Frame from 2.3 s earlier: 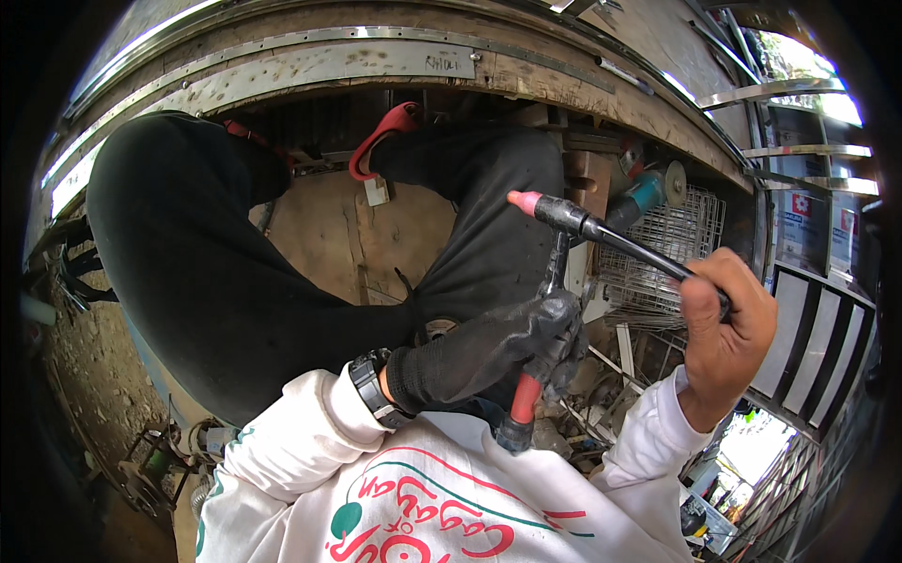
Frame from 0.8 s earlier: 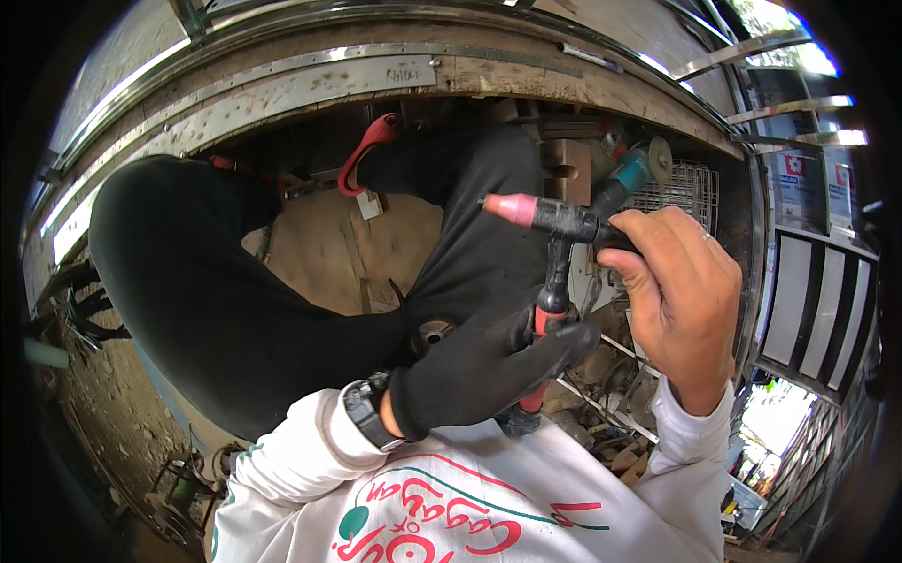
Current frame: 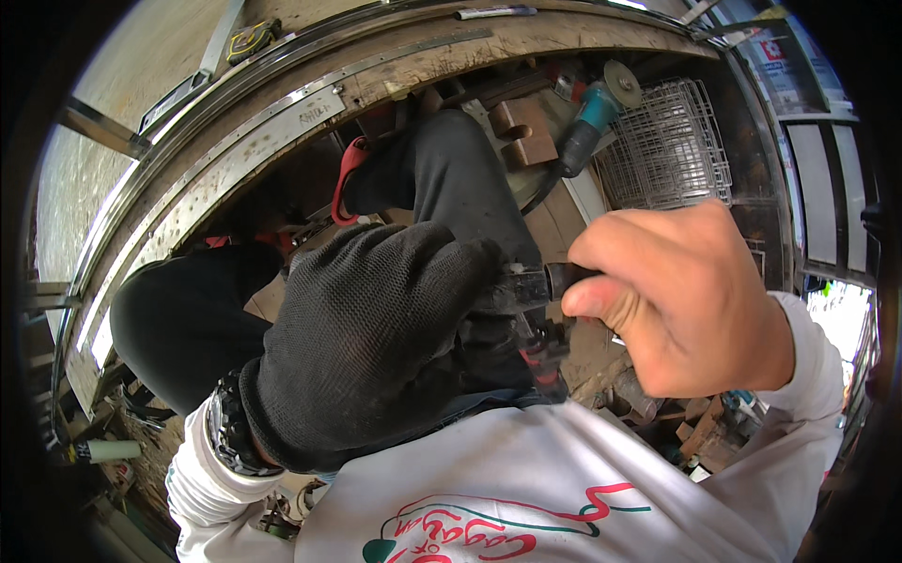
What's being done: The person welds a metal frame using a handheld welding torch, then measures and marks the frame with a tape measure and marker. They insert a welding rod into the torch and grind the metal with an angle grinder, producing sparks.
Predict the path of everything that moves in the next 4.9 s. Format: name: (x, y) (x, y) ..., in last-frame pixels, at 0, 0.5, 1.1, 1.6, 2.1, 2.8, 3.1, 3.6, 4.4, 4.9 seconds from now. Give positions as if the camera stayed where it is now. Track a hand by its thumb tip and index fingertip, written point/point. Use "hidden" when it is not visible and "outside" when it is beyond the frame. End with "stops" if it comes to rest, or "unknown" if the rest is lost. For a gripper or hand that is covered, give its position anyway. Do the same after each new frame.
TIG welding torch with pink nozzle and red-black handle: (519, 291) (525, 265) (512, 235) (516, 267) (496, 234) (565, 221) (571, 219) (543, 235) (528, 217) (521, 213)
left hand: (465, 343)/(476, 262) (449, 309)/(474, 227) (431, 284)/(457, 202) (417, 295)/(481, 215) (422, 257)/(445, 195) (423, 281)/(430, 219) (426, 245)/(436, 217) (436, 236)/(432, 239) (440, 232)/(445, 197) (442, 236)/(444, 200)
right hand: (579, 298)/(601, 283) (568, 261)/(579, 219) (558, 249)/(554, 203) (543, 261)/(586, 291) (542, 227)/(543, 199) (594, 223)/(596, 226) (601, 219)/(603, 219) (577, 233)/(581, 224) (557, 227)/(576, 200) (560, 204)/(561, 175)

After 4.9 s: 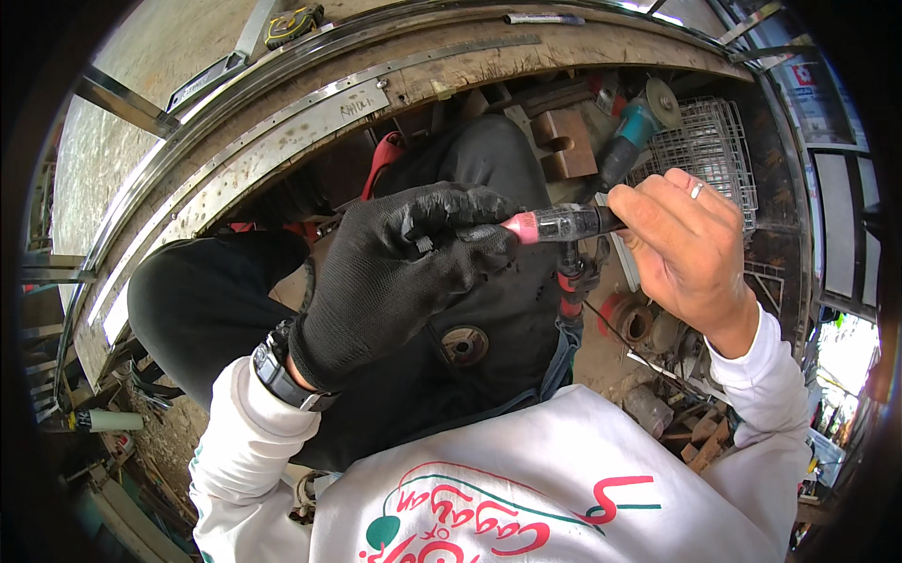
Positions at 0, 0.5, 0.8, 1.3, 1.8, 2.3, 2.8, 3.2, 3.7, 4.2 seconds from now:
TIG welding torch with pink nozzle and red-black handle: (567, 229) (568, 227) (552, 236) (532, 190) (522, 212) (506, 203) (490, 193) (476, 185) stops
thin tungsten electrode rod: hidden hidden hidden hidden (509, 217) hidden hidden hidden (668, 143) (665, 142)
teal angle grinder: (636, 125) (636, 125) (636, 125) (636, 125) (636, 125) (619, 123) (602, 113) (613, 128) (619, 124) (630, 127)
left hand: (500, 251)/(501, 213) (471, 230)/(474, 222) (466, 233)/(466, 242) (250, 196)/(264, 201) (436, 201)/(450, 194) (645, 138)/(624, 112) (636, 147)/(614, 120) (639, 159)/(616, 130) (633, 148)/(608, 115) (643, 148)/(618, 116)
right hand: (611, 229)/(618, 201) (613, 237)/(624, 209) (603, 245)/(608, 217) (572, 196)/(574, 168) (559, 201)/(543, 172) (672, 234)/(660, 225) (674, 218)/(668, 211) (689, 190)/(680, 184) (670, 152)/(661, 148) (666, 146)/(663, 144)

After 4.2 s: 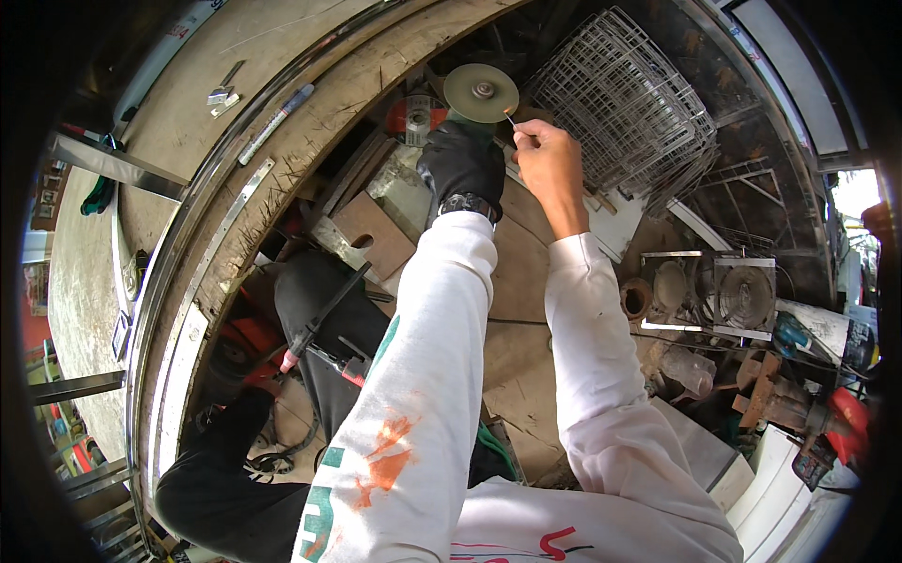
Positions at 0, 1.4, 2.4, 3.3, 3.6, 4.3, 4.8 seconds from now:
thin tungsten electrode rod: (513, 125) (505, 119) (508, 117) (505, 119) (510, 120) (496, 111) (508, 117)
right hand: (515, 130)/(514, 128) (511, 135)/(509, 127) (510, 134)/(509, 121) (505, 134)/(508, 128) (509, 134)/(510, 133) (507, 125)/(489, 128) (507, 124)/(512, 124)

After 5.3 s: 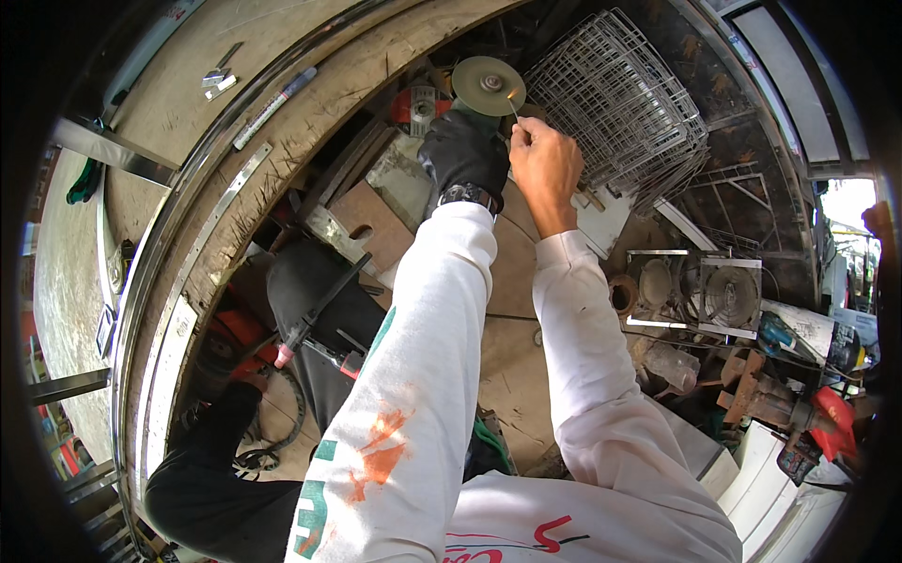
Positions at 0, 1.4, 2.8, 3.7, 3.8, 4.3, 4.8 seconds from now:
TIG welding torch with pink nozzle and red-black handle: (300, 335) (300, 335) (300, 335) (300, 335) (300, 335) (300, 335) (365, 306)
thin tungsten electrode rod: (514, 114) (506, 110) (566, 127) (553, 240) (533, 231) (267, 435) (262, 402)
teal angle grinder: (476, 121) (473, 121) (470, 125) (442, 146) stops
left hand: (494, 136)/(452, 126) (493, 137)/(453, 125) (483, 144)/(442, 123) (463, 217)/(462, 155) (445, 240)/(446, 192) (240, 427)/(245, 393) (251, 415)/(256, 381)
right hand: (515, 127)/(519, 123) (517, 119)/(512, 122) (554, 161)/(544, 158) (542, 272)/(530, 255) (524, 272)/(504, 262) (309, 397)/(307, 377) (384, 309)/(400, 289)

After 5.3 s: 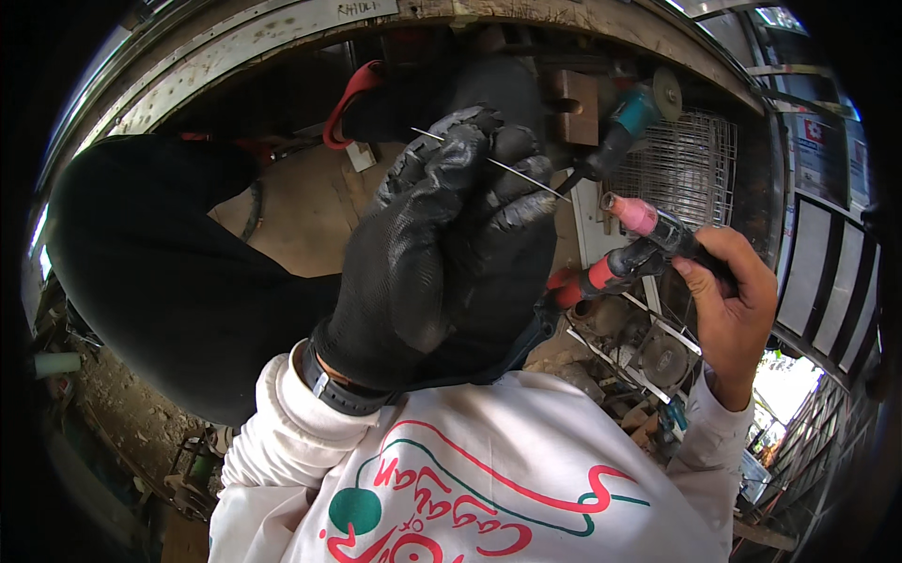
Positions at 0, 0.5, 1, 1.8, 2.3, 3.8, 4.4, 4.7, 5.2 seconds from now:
TIG welding torch with pink nozzle and red-black handle: (665, 241) (669, 254) (671, 259) (664, 256) (656, 249) (598, 265) (623, 271) (625, 266) (602, 307)
thin tungsten electrode rod: (492, 163) (532, 170) (538, 180) (531, 170) (539, 180) hidden (528, 245) (531, 238) hidden
left hand: (489, 196)/(505, 138) (531, 208)/(530, 129) (514, 198)/(534, 144) (539, 234)/(556, 187) (549, 224)/(573, 177) (491, 233)/(470, 134) (454, 235)/(461, 150) (490, 252)/(501, 196) (522, 329)/(522, 267)
right hand: (680, 257)/(688, 242) (679, 272)/(691, 255) (680, 275)/(693, 261) (672, 274)/(687, 264) (671, 269)/(685, 261) (635, 302)/(663, 276) (642, 298)/(662, 264) (647, 291)/(666, 260) (628, 322)/(664, 290)

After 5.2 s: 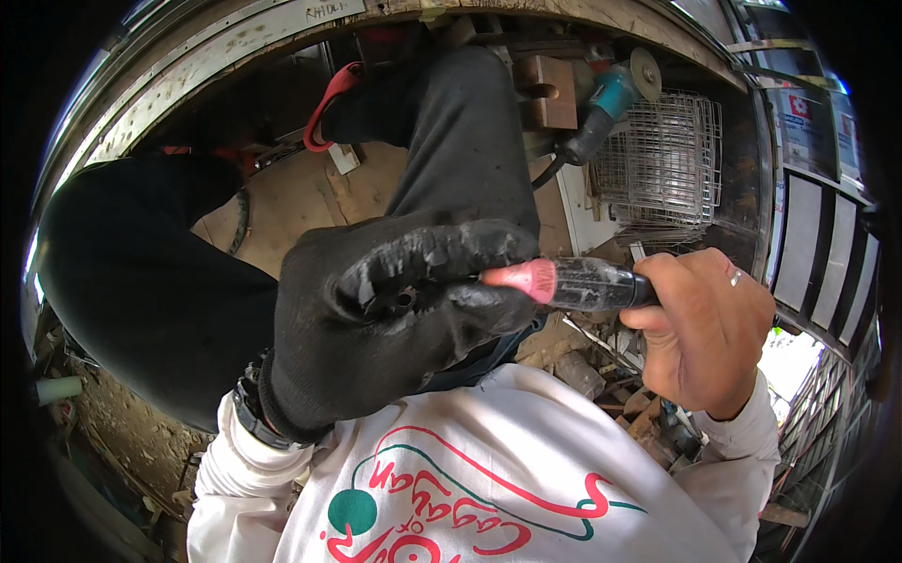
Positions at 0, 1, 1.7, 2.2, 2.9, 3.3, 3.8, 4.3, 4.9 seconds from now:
TIG welding torch with pink nozzle and red-black handle: (585, 286) (549, 261) (565, 263) (542, 323) (535, 324) (536, 311) (532, 316) (592, 267) (581, 284)
thin tungsten electrode rod: hidden hidden (460, 264) hidden hidden hidden hidden (498, 258) hidden
left hand: (500, 312)/(496, 248) (462, 303)/(461, 253) (480, 305)/(481, 237) (488, 362)/(510, 293) (472, 355)/(498, 301) (487, 349)/(501, 286) (471, 346)/(507, 284) (461, 322)/(468, 248) (485, 290)/(478, 275)
right hand: (614, 300)/(650, 264) (598, 285)/(611, 248) (606, 288)/(637, 246) (588, 343)/(612, 301) (584, 341)/(604, 341) (586, 323)/(602, 280) (583, 326)/(601, 317) (621, 290)/(641, 272) (616, 306)/(635, 288)

